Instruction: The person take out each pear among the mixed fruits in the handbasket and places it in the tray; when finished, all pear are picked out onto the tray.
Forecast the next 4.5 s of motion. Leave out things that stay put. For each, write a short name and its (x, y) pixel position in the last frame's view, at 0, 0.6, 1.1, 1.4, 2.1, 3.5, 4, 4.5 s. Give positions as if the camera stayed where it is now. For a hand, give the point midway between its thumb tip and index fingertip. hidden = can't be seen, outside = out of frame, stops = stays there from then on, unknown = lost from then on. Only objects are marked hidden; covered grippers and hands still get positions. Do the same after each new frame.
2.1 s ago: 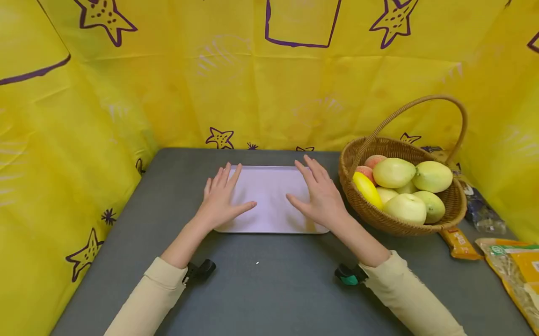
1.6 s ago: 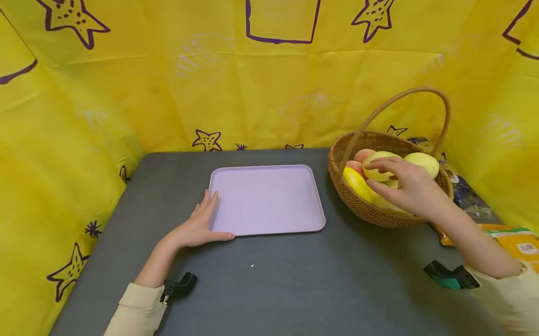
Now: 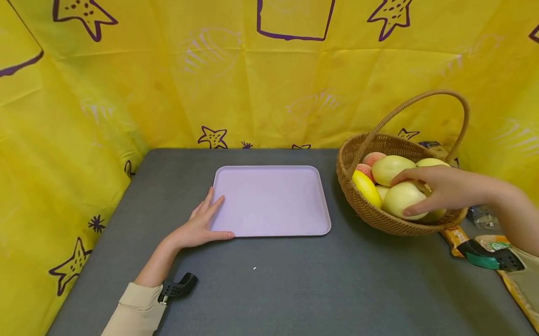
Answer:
pale yellow-green pear: (404, 201) (392, 191) (345, 190) (309, 197) (281, 194) (237, 176) (231, 172) (228, 172)
right hand: (397, 201) (387, 184) (343, 183) (310, 189) (282, 180) (236, 175) (230, 171) (227, 171)

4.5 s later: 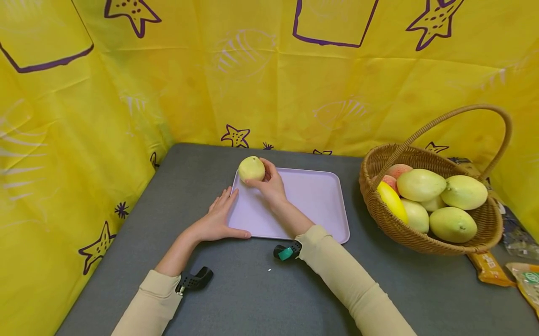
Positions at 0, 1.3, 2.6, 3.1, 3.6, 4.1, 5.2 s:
right hand: (249, 170) (261, 182) (321, 218) (371, 209) (412, 185) (419, 180) (421, 183)

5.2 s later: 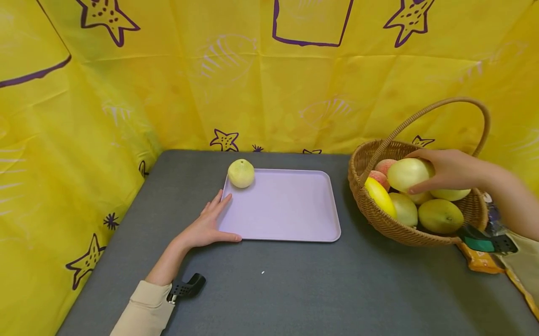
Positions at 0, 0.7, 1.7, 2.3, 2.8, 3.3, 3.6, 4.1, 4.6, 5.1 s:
pale yellow-green pear: (410, 175) (412, 182) (334, 196) (306, 197) (293, 190) (285, 182) (283, 179) (281, 175) stops
right hand: (407, 177) (407, 180) (330, 196) (304, 196) (293, 188) (285, 180) (282, 177) (278, 172) stops

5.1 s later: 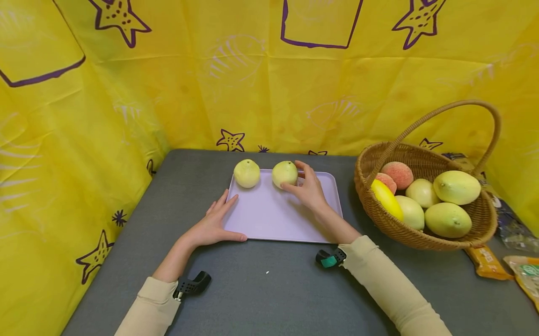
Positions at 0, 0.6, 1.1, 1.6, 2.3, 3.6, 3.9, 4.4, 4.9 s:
right hand: (286, 173) (293, 182) (310, 195) (329, 205) (368, 210) (437, 177) (441, 182) stops

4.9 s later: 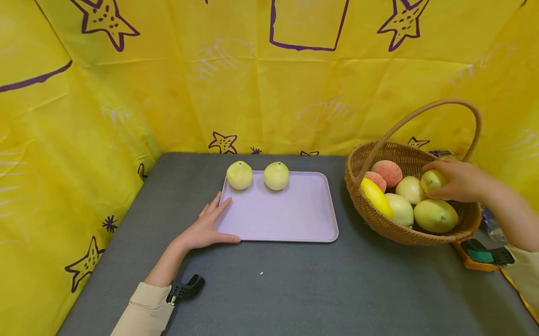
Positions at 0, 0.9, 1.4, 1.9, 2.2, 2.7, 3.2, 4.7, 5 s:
pale yellow-green pear: (438, 184) (421, 181) (401, 185) (369, 192) (342, 198) (317, 207) (310, 201) (310, 180) (309, 179)
right hand: (427, 182) (413, 171) (398, 175) (372, 181) (344, 184) (317, 193) (304, 199) (307, 177) (305, 177)

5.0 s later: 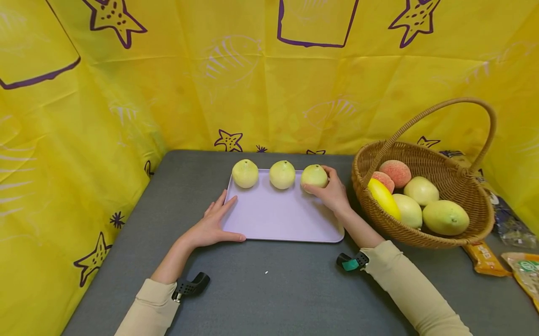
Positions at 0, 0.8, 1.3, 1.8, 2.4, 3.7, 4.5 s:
right hand: (311, 176) (313, 175) (315, 183) (320, 197) (364, 206) (429, 214) (429, 217)

